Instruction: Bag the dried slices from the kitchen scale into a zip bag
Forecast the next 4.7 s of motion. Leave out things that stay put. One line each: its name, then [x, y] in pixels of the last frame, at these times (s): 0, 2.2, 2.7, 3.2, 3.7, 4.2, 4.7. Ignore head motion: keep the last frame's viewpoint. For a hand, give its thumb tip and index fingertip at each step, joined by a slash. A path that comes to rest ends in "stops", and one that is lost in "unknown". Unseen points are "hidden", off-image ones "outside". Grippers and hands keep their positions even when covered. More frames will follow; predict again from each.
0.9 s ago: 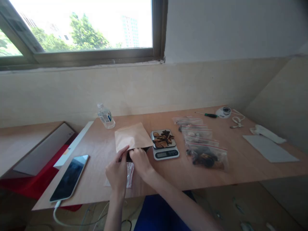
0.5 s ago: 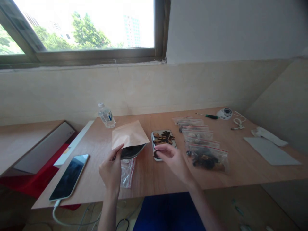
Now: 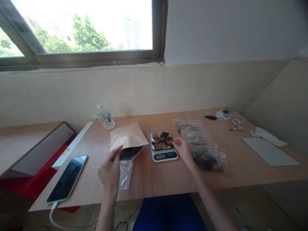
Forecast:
brown paper pouch with red label: [128, 140] [126, 131] [123, 132] stops
clear zip bag: [124, 175] [124, 175] [119, 170] [136, 166] [160, 172] [165, 174] [155, 163]
left hand: [120, 151]/[120, 146] [110, 117]/[108, 114] [123, 151]/[120, 146] [138, 168]/[137, 164] [148, 170]/[149, 169] [164, 178]/[163, 174] [141, 164]/[142, 170]
right hand: [173, 142]/[173, 141] [132, 157]/[127, 155] [130, 170]/[134, 159] [142, 166]/[141, 168] [161, 163]/[164, 164] [162, 165]/[162, 161] [170, 151]/[168, 149]

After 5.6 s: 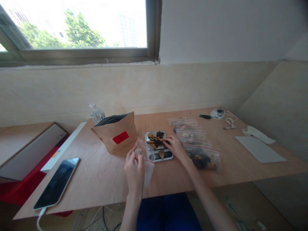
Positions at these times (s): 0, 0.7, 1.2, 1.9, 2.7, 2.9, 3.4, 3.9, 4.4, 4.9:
bunch of dried slices: [158, 141] [158, 141] [158, 141] [158, 141] [154, 141] [156, 142] [160, 138] [142, 157] [141, 160] [143, 161]
left hand: [139, 154]/[142, 151] [143, 156]/[146, 150] [135, 158]/[138, 151] [135, 160]/[139, 154] [134, 160]/[138, 154] [134, 160]/[138, 153] [135, 160]/[139, 154] [137, 160]/[138, 152] [133, 163]/[134, 153] [136, 162]/[137, 153]
right hand: [164, 142]/[162, 140] [153, 150]/[151, 151] [161, 148]/[157, 146] [162, 155]/[159, 157] [152, 146]/[151, 141] [154, 146]/[154, 144] [157, 139]/[158, 136] [143, 154]/[141, 148] [157, 140]/[155, 134] [159, 137]/[158, 133]

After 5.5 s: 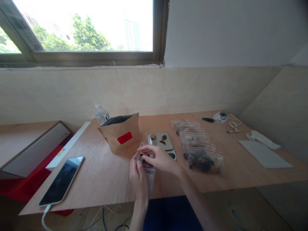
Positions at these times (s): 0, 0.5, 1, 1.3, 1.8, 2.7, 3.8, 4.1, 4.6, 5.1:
clear zip bag: [148, 169] [143, 166] [145, 164] [141, 166] [140, 166] [150, 167] [165, 165] stops
bunch of dried slices: [146, 162] [144, 163] [146, 162] [142, 163] [140, 165] [151, 171] [166, 166] [166, 169] [166, 170] [167, 168]
left hand: [139, 161]/[141, 154] [132, 166]/[133, 155] [135, 163]/[137, 153] [130, 165]/[131, 155] [129, 166]/[129, 156] [140, 169]/[149, 168] [151, 159]/[153, 160] stops
right hand: [143, 157]/[136, 152] [163, 142]/[160, 139] [155, 139]/[152, 136] [152, 137]/[147, 136] [151, 136]/[148, 135] [156, 168]/[150, 160] [180, 156]/[173, 155] [179, 156]/[175, 155] [180, 156]/[177, 155] [181, 154]/[178, 154]

